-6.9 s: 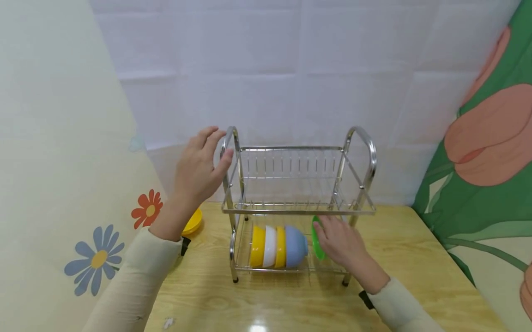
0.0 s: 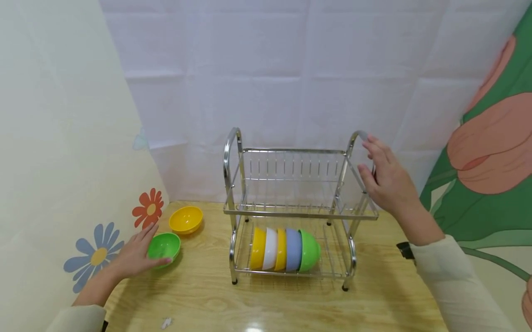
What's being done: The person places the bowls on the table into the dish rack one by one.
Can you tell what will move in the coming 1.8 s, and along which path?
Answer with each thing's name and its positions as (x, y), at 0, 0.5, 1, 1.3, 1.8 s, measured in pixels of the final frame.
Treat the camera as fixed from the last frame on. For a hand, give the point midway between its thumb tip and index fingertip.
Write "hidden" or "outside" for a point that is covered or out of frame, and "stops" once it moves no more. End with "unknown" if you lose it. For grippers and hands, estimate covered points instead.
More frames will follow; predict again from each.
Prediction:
left hand: (164, 244) (161, 252) stops

